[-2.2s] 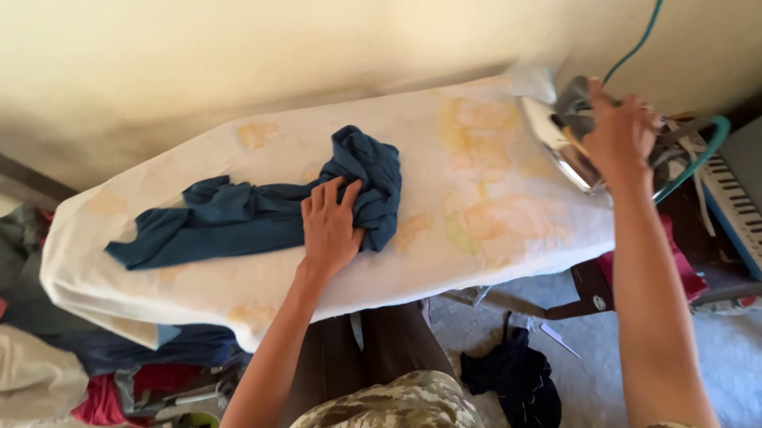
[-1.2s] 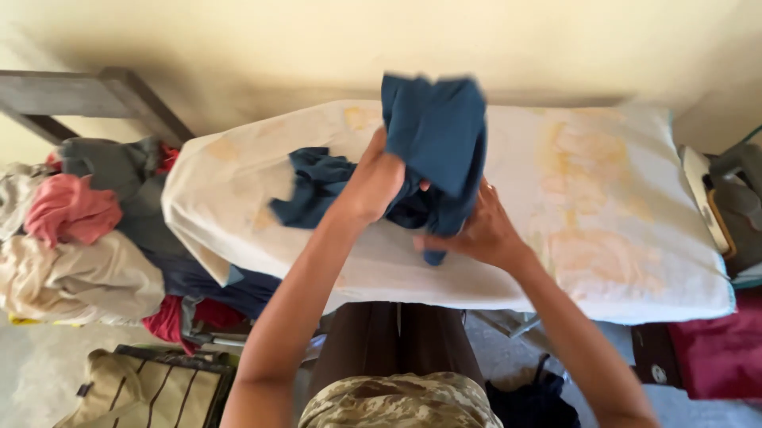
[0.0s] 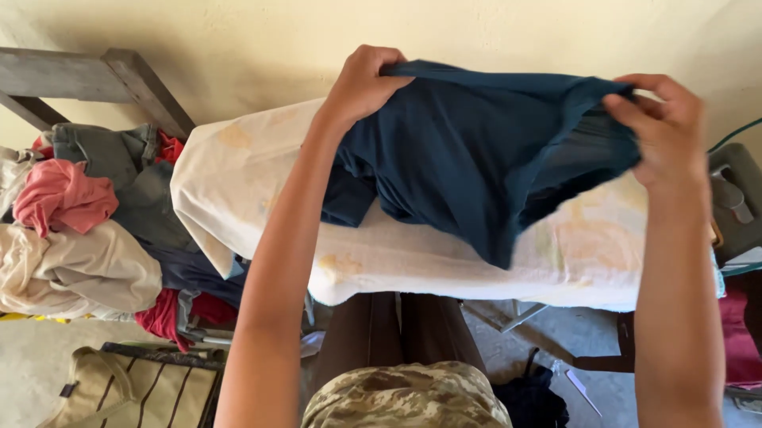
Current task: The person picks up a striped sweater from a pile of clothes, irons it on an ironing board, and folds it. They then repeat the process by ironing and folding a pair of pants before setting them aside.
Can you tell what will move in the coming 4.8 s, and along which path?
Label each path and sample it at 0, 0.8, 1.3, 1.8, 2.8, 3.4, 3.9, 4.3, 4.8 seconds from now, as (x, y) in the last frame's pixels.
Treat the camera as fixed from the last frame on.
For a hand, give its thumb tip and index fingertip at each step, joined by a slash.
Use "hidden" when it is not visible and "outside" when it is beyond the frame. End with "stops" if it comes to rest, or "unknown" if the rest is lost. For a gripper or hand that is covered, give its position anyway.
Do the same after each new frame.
dark teal pants: (470, 149) (449, 191) (408, 15) (450, 121) (407, 28) (423, 152) (440, 115) (406, 109) (362, 55)
left hand: (410, 81)/(409, 77) (509, 65)/(516, 51) outside outside outside (385, 51)/(410, 69) (431, 61)/(390, 34) outside unknown
right hand: (607, 103)/(615, 82) (476, 166)/(506, 136) outside outside outside (478, 25)/outside outside outside (405, 134)/(400, 114)

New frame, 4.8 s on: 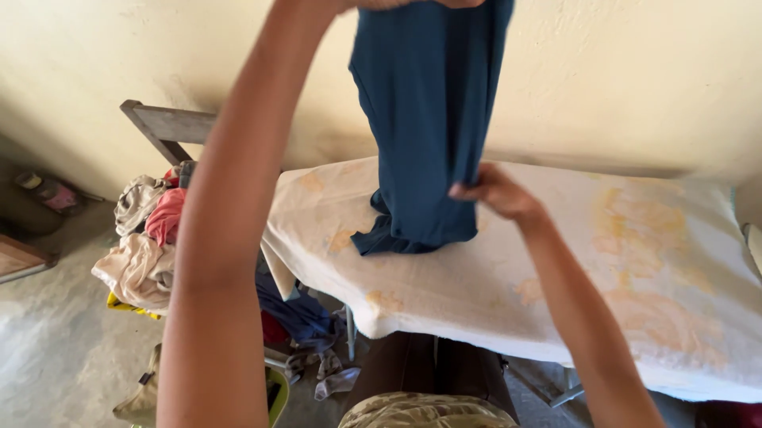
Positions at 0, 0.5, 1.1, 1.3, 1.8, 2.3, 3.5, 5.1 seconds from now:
dark teal pants: (425, 125) (644, 98) (493, 233) (483, 233) (485, 236) (468, 227) (449, 244) (468, 241)
right hand: (455, 193)/(452, 176) (720, 116)/(725, 116) (556, 273)/(554, 235) (580, 260)/(581, 227) (594, 215)/(590, 206) (644, 256)/(668, 255) (678, 291)/(710, 295) (643, 200)/(646, 199)

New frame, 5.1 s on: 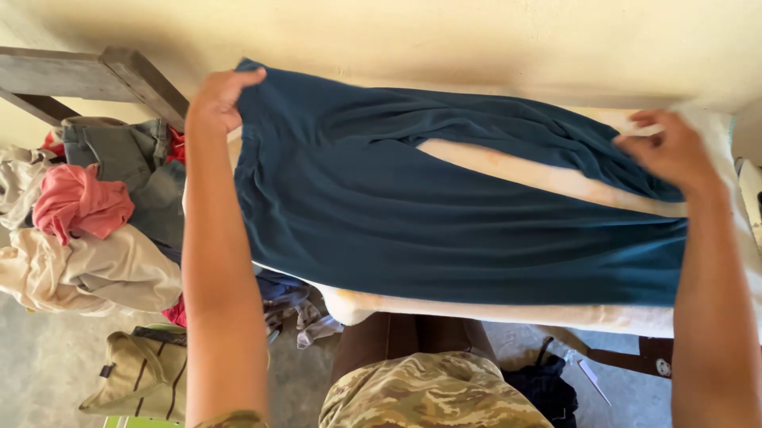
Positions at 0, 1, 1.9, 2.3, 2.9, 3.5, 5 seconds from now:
dark teal pants: (441, 196) (437, 220) (457, 239) (469, 224) (465, 221) (465, 184) (407, 176)
gray clothes iron with teal cord: (751, 202) (751, 202) (751, 202) (751, 202) (751, 202) (751, 202) (603, 212)
left hand: (265, 73)/(263, 77) (144, 200)/(144, 187) (398, 174)/(397, 160) (391, 139)/(399, 128) (388, 138)/(390, 130) (408, 102)/(409, 86) (256, 201)/(230, 208)

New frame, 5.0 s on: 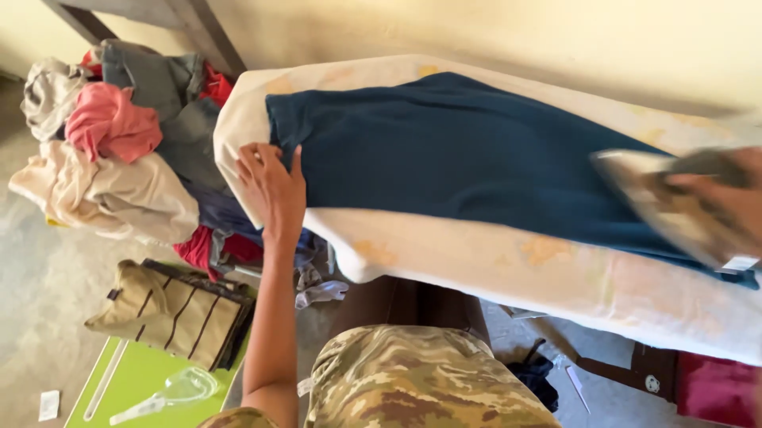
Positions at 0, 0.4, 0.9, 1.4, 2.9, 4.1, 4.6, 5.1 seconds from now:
dark teal pants: (476, 155) (476, 155) (476, 155) (476, 155) (476, 155) (498, 154) (487, 166) (487, 166)
gray clothes iron with teal cord: (679, 208) (483, 194) (316, 183) (432, 173) (582, 144) (509, 190) (471, 126) (386, 135)
left hand: (303, 153)/(277, 155) (277, 137)/(253, 138) (252, 140)/(247, 137) (372, 153)/(350, 134) (449, 189)/(422, 134) (402, 89)/(392, 87) (294, 104)/(258, 109) (285, 99)/(267, 109)
right hand: (675, 179)/(695, 168) (485, 182)/(516, 147) (315, 175)/(347, 146) (430, 157)/(469, 131) (533, 127)/(572, 115) (476, 178)/(513, 154) (451, 108)/(489, 91) (359, 114)/(398, 96)

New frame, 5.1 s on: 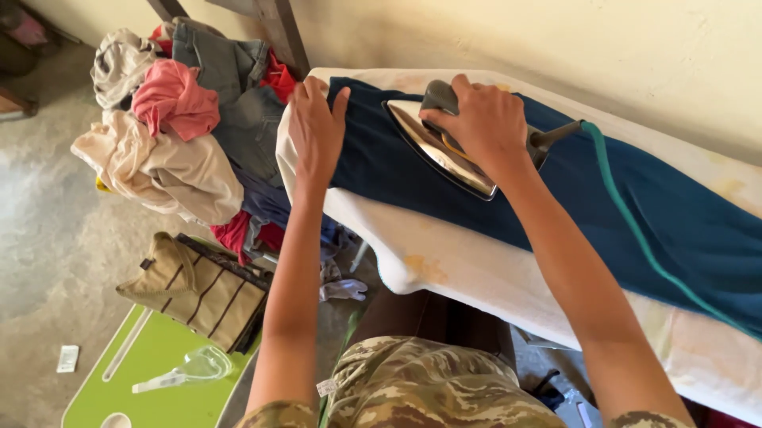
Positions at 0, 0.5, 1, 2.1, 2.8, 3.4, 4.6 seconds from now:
dark teal pants: (530, 178) (530, 178) (530, 178) (530, 176) (478, 156) (466, 153) (490, 182)
gray clothes iron with teal cord: (458, 140) (663, 225) outside outside outside outside hidden
left hand: (346, 89)/(326, 96) (539, 190)/(528, 148) (552, 228)/(555, 175) (554, 254)/(571, 190) (543, 176)/(537, 143) (491, 164)/(505, 128) (452, 144)/(454, 146)
right hand: (421, 114)/(462, 100) (610, 192)/(660, 192) outside (745, 276)/outside (565, 185)/(594, 164) (610, 193)/(639, 209) (533, 152)/(536, 126)

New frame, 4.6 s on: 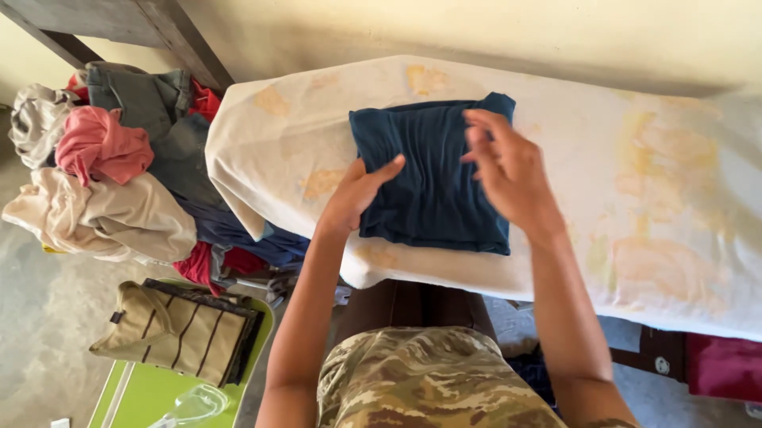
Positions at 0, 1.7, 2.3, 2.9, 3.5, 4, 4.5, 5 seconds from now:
dark teal pants: (435, 176) (407, 179) (407, 179) (407, 179) (407, 179) (407, 179) (407, 179) (420, 150)
gray clothes iron with teal cord: hidden (683, 131) (377, 140) (487, 169) (370, 227) (588, 151) (605, 145) (605, 145)
left hand: (387, 147)/(394, 146) (432, 224)/(368, 188) (422, 234)/(339, 205) (386, 224)/(327, 199) (305, 231)/(290, 215) (405, 178)/(374, 142) (404, 171)/(362, 136) (418, 126)/(415, 99)
right hand: (461, 141)/(461, 114) (620, 157)/(658, 131) (360, 133)/(401, 89) (484, 149)/(535, 136) (367, 217)/(416, 185) (580, 132)/(636, 126) (479, 143)/(509, 147) (451, 73)/(472, 76)

